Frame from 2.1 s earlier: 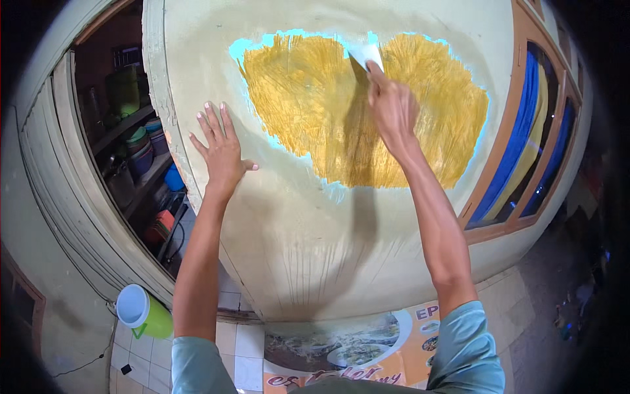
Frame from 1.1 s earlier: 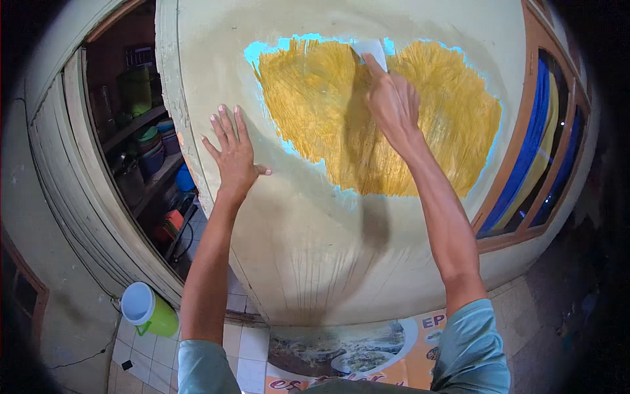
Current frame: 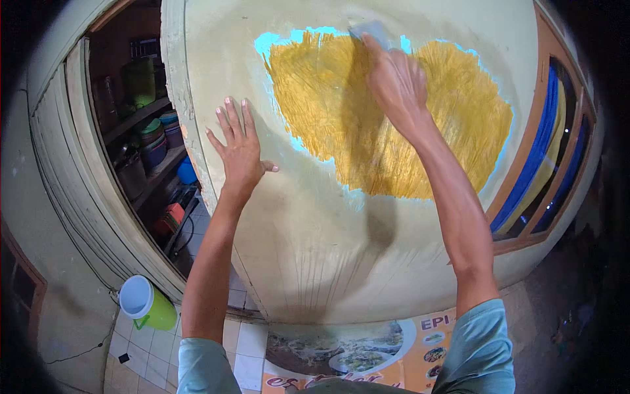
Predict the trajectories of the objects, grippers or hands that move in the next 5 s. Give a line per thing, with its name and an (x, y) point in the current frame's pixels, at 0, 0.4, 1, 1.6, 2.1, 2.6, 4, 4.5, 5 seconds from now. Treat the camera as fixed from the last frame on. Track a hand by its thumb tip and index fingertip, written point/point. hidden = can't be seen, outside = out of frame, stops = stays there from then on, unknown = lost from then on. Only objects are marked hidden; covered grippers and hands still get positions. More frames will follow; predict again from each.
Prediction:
metal paint scraper: (372, 39) (363, 33) (371, 51) (362, 44) (360, 46) (348, 33) (333, 29) (336, 41) (339, 45)
right hand: (382, 72)/(369, 41) (375, 64)/(357, 34) (381, 79)/(365, 44) (371, 66)/(363, 48) (369, 68)/(355, 38) (359, 60)/(345, 30) (348, 59)/(331, 29) (347, 70)/(340, 37) (347, 70)/(338, 45)

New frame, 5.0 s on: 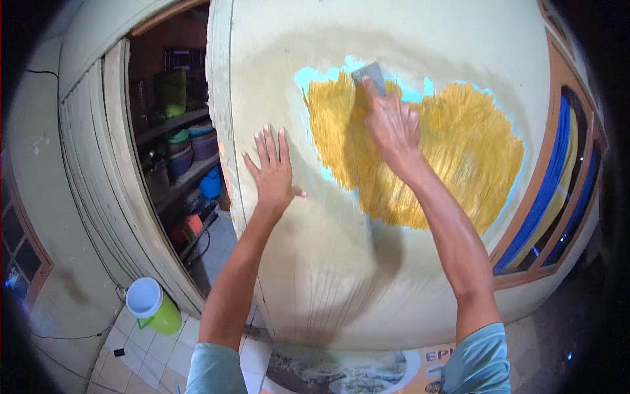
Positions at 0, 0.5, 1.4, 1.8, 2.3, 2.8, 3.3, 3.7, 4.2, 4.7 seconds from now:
metal paint scraper: (371, 82) (359, 64) (367, 87) (363, 82) (351, 69) (344, 66) (353, 87) (348, 81) (343, 70) (341, 70)
right hand: (378, 106)/(370, 82) (367, 92)/(359, 64) (374, 113)/(364, 78) (370, 105)/(361, 77) (362, 96)/(350, 69) (355, 93)/(342, 65) (360, 105)/(349, 82) (351, 100)/(343, 79) (353, 97)/(341, 71) (351, 96)/(341, 72)

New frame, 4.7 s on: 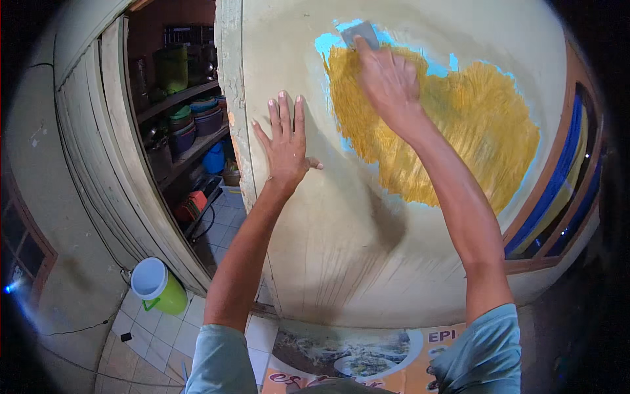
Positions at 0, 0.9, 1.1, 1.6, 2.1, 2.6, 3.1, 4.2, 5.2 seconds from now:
metal paint scraper: (363, 41) (361, 63) (342, 40) (336, 54) (343, 75) (339, 63) (332, 60) (340, 88) (344, 102)
left hand: (319, 167)/(298, 98) (319, 167)/(298, 97) (316, 169)/(298, 100) (289, 160)/(280, 92) (279, 153)/(273, 90) unknown
right hand: (374, 68)/(363, 44) (370, 83)/(358, 60) (351, 64)/(341, 44) (344, 73)/(335, 58) (352, 97)/(348, 76) (350, 85)/(342, 69) (344, 87)/(340, 67) (354, 120)/(339, 91) (346, 130)/(340, 93)

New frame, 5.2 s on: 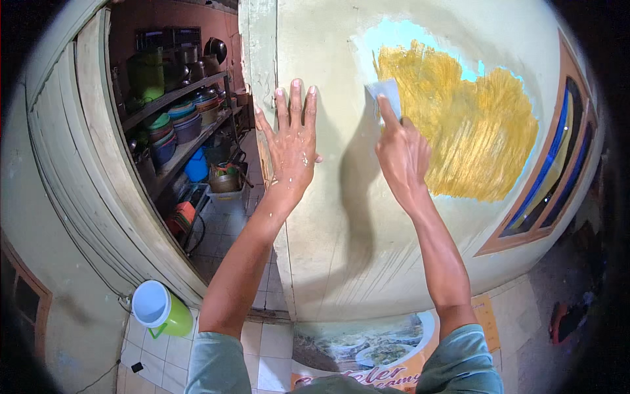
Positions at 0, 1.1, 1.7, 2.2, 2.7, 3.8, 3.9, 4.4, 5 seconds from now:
metal paint scraper: (385, 101) (379, 83) (381, 35) (389, 59) (391, 36) (405, 37) (408, 48) (411, 51) (426, 55)
right hand: (387, 131)/(381, 92) (375, 113)/(379, 76) (382, 68)/(380, 40) (394, 79)/(391, 51) (395, 67)/(390, 40) (409, 74)/(404, 42) (412, 76)/(407, 42) (412, 67)/(410, 40) (426, 77)/(424, 49)

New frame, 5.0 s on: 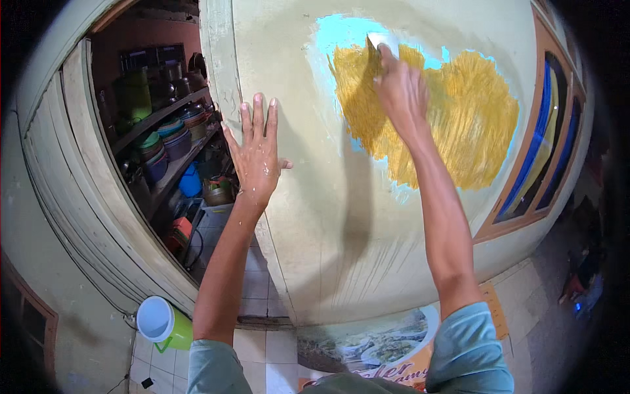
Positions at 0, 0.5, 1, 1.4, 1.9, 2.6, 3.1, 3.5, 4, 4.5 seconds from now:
metal paint scraper: (385, 49) (408, 60) (425, 52) (430, 84) (451, 62) (460, 61) (441, 89) (440, 89) (445, 61) (425, 83)
right hand: (387, 71)/(383, 44) (408, 80)/(408, 56) (424, 80)/(422, 63) (430, 107)/(430, 83) (446, 85)/(443, 80) (455, 85)/(456, 69) (443, 105)/(443, 86) (440, 106)/(440, 82) (441, 91)/(444, 66) (428, 103)/(428, 79)

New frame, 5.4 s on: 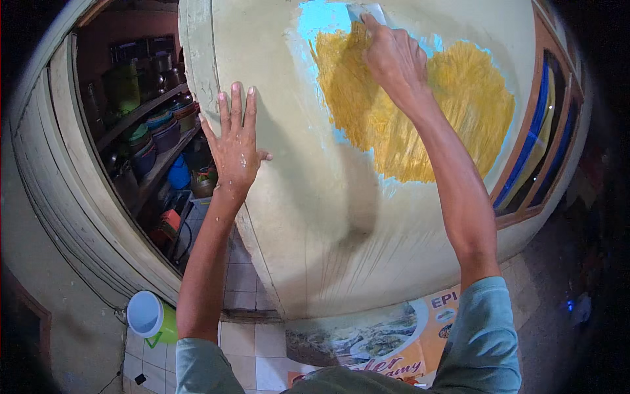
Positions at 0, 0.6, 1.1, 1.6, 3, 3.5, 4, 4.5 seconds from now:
metal paint scraper: (368, 20) (325, 84) (330, 96) (327, 112) (288, 93) (291, 107) (282, 107) (275, 83)
right hand: (382, 53)/(369, 23) (339, 109)/(326, 75) (342, 128)/(327, 93) (340, 148)/(325, 112) (377, 79)/(390, 59) stops

